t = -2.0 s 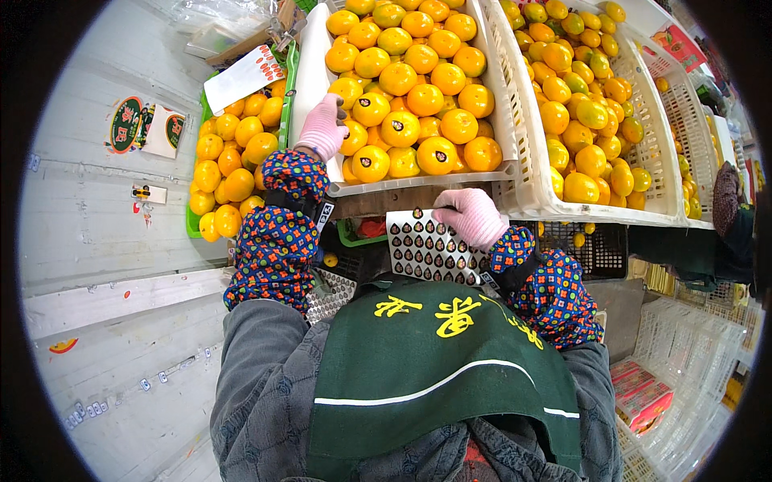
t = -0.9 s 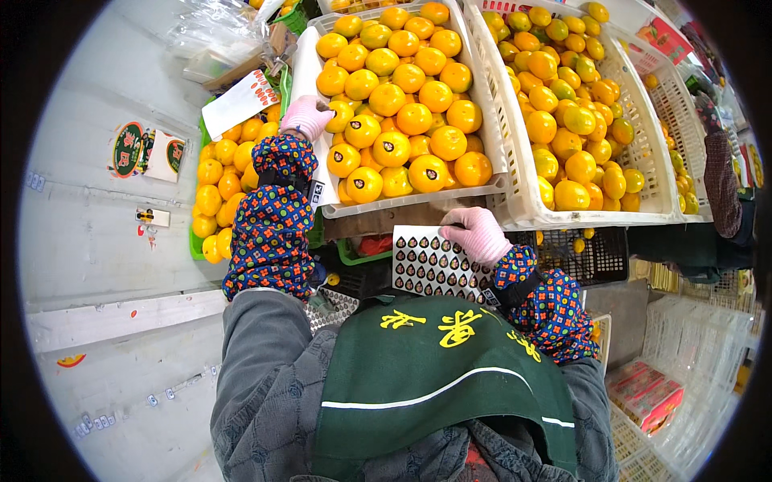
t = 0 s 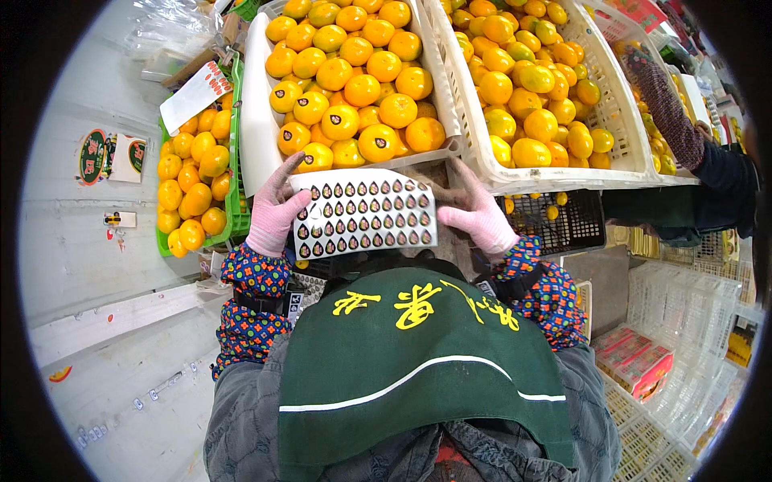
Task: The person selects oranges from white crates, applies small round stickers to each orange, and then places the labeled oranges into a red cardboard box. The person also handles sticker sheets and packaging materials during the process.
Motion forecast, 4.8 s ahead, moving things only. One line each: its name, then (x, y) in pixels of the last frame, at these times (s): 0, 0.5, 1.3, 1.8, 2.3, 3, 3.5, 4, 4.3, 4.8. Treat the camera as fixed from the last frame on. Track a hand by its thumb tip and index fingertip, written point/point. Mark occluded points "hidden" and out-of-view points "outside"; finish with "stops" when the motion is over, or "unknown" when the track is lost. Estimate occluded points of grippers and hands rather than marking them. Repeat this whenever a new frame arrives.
white sheet of black stickers: (364, 214) (362, 219) (358, 213) (376, 216) (386, 217) (401, 213) (394, 227) stops
left hand: (310, 192)/(301, 155) (298, 200)/(302, 176) (301, 202)/(296, 191) (384, 196)/(391, 168) (406, 175)/(413, 157) (423, 183)/(427, 175) (420, 130)/(409, 123) (393, 103)/(385, 90) (380, 86)/(367, 63) (355, 71)/(351, 57)
right hand: (437, 214)/(448, 161) (430, 201)/(426, 175) (422, 196)/(425, 189) (419, 206)/(414, 189) (425, 196)/(423, 192) (435, 194)/(432, 190) (438, 206)/(437, 198) (444, 210)/(441, 200) (446, 209)/(443, 203) (445, 210)/(444, 209)

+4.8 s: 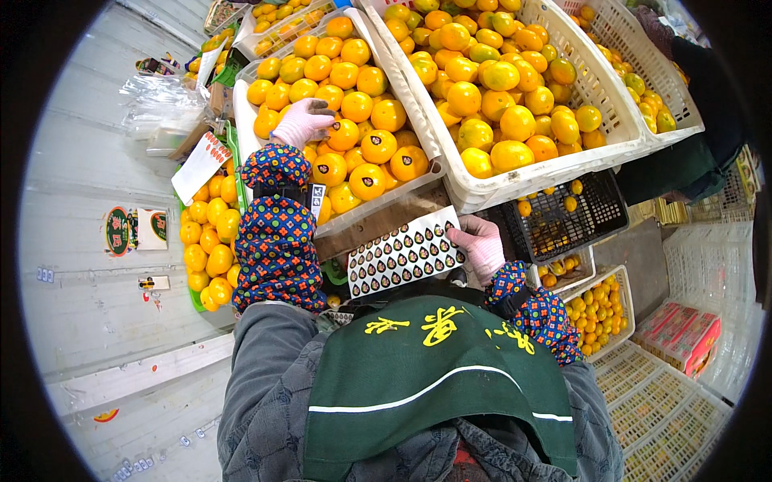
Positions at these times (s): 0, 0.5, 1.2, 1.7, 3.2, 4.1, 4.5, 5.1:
white sheet of black stickers: (404, 253) (400, 255) (400, 255) (397, 252) (398, 255) (396, 242) (393, 233) hidden
left hand: (334, 117)/(329, 103) (338, 130)/(332, 106) (310, 103)/(308, 89) (314, 113)/(310, 88) (379, 233)/(381, 222) (389, 110)/(385, 115) (366, 96)/(359, 92) (341, 96)/(330, 75)
right hand: (446, 230)/(446, 230) (442, 232)/(441, 230) (441, 234)/(440, 233) (440, 231)/(438, 229) (429, 223)/(425, 213) (432, 222)/(430, 215) (430, 217)/(427, 208) unknown

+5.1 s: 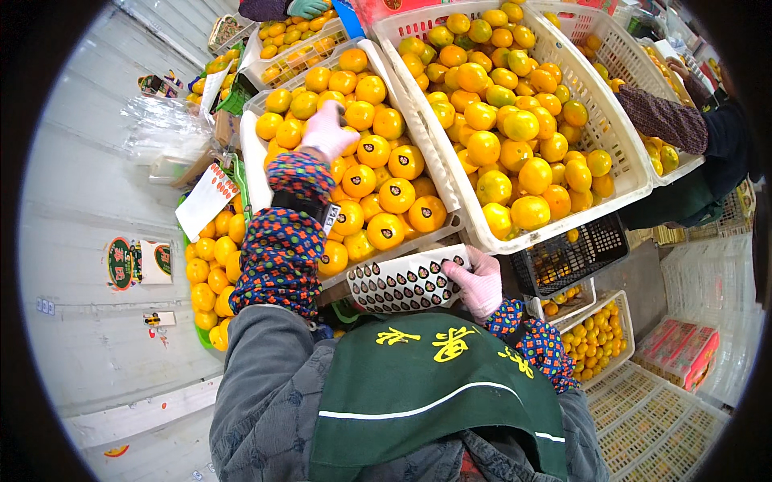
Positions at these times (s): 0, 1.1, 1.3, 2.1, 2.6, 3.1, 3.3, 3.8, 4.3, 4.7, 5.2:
white sheet of black stickers: hidden (393, 274) (391, 273) (383, 258) (379, 255) (372, 250) (367, 247) (366, 231) (365, 228) (351, 215) (338, 229)
left hand: (354, 135)/(343, 112) (345, 265)/(356, 242) (345, 265)/(351, 250) (283, 162)/(292, 164) (285, 145)/(275, 145) (288, 143)/(274, 123) (319, 127)/(312, 106) (307, 160)/(313, 132) (294, 237)/(295, 204) (282, 231)/(277, 200) (296, 230)/(293, 195)

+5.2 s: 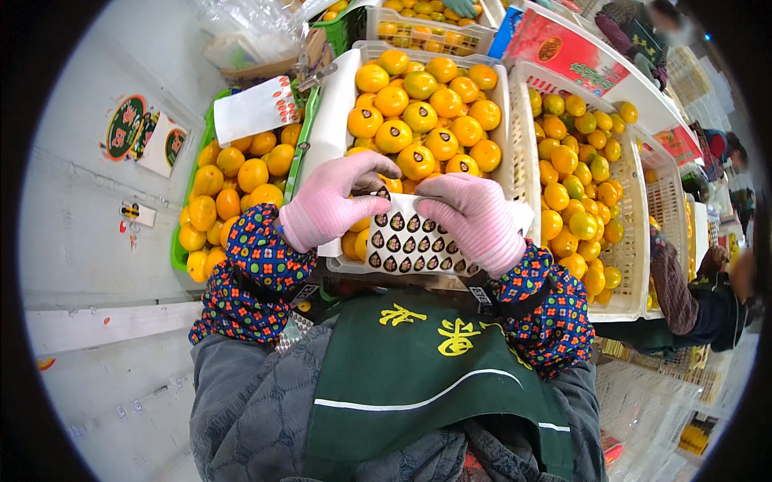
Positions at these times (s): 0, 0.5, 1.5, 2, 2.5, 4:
white sheet of black stickers: (434, 237) (441, 226) (458, 213) (420, 187) (426, 182) (462, 162)
left hand: (383, 212)/(395, 175) (393, 178)/(408, 153) (419, 122)/(426, 81) (362, 154)/(369, 133) (448, 165)/(461, 117) (485, 140)/(491, 131)
right hand: (419, 208)/(421, 194) (429, 197)/(432, 192) (449, 188)/(452, 183) (481, 199)/(492, 146) (480, 165)/(474, 164) (487, 157)/(483, 156)

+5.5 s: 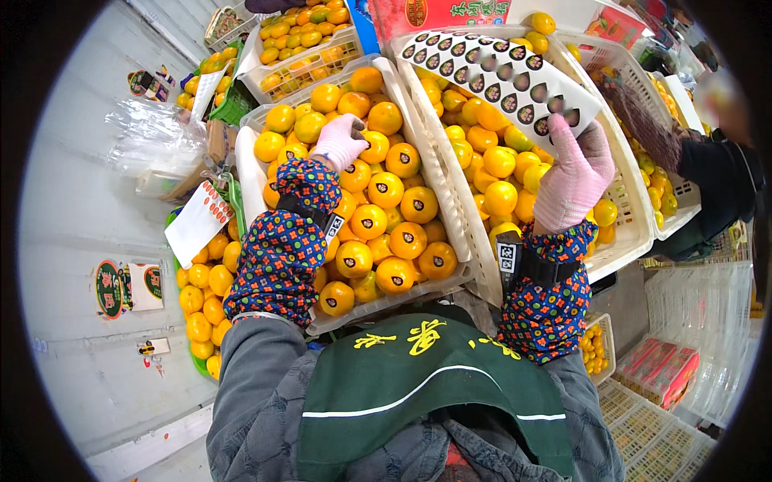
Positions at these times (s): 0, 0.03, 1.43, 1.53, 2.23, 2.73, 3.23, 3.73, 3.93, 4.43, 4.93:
white sheet of black stickers: (498, 80) (497, 79) (401, 157) (399, 159) (425, 155) (484, 109) (491, 105) (487, 103) (485, 103) (470, 113) (409, 123)
left hand: (367, 143)/(360, 128) (365, 144)/(358, 126) (377, 147)/(391, 110) (385, 144)/(400, 104) (408, 140)/(416, 121) (365, 100)/(369, 93) (380, 113)/(368, 107) (349, 97)/(340, 75) (356, 81)/(354, 60) (373, 53)/(368, 28) (367, 125)/(374, 100)
right hand: (554, 118)/(562, 104) (553, 118)/(561, 104) (450, 145)/(454, 131) (449, 145)/(452, 132) (449, 143)/(451, 131) (514, 120)/(526, 109) (530, 119)/(544, 110) (531, 122)/(547, 109) (529, 124)/(546, 112) (516, 127)/(530, 114) (534, 114)/(556, 86)

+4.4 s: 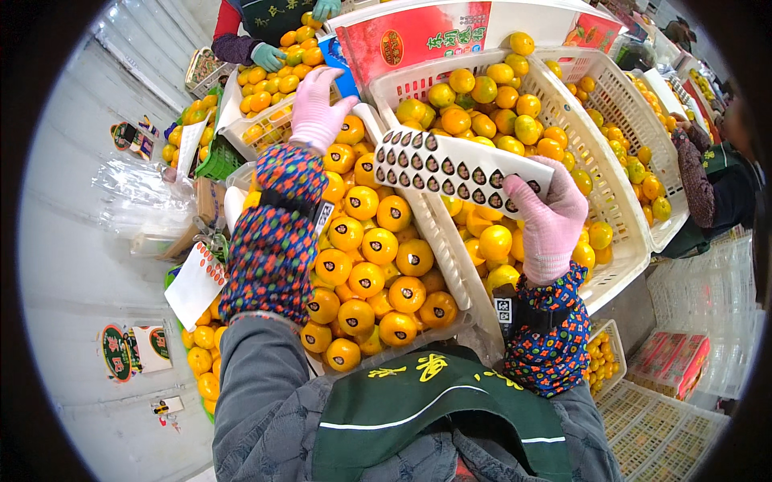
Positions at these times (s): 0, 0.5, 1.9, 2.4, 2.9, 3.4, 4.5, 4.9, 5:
white sheet of black stickers: (458, 169) (397, 182) (410, 247) (408, 250) (400, 256) (399, 254) (410, 261) stops
left hand: (353, 102)/(345, 74) (355, 189)/(359, 159) (369, 210)/(374, 198) (310, 142)/(299, 141) (301, 178)/(290, 155) (263, 167)/(257, 148) (363, 253)/(367, 218) (361, 253)/(365, 210) (365, 248)/(368, 224)
right hand: (507, 179)/(521, 162) (526, 166)/(546, 127) (445, 212)/(445, 204) (444, 220)/(447, 212) (440, 226)/(445, 217) (444, 225)/(447, 216) (413, 243)/(416, 215) (407, 246)/(417, 240) (407, 247)/(417, 241)

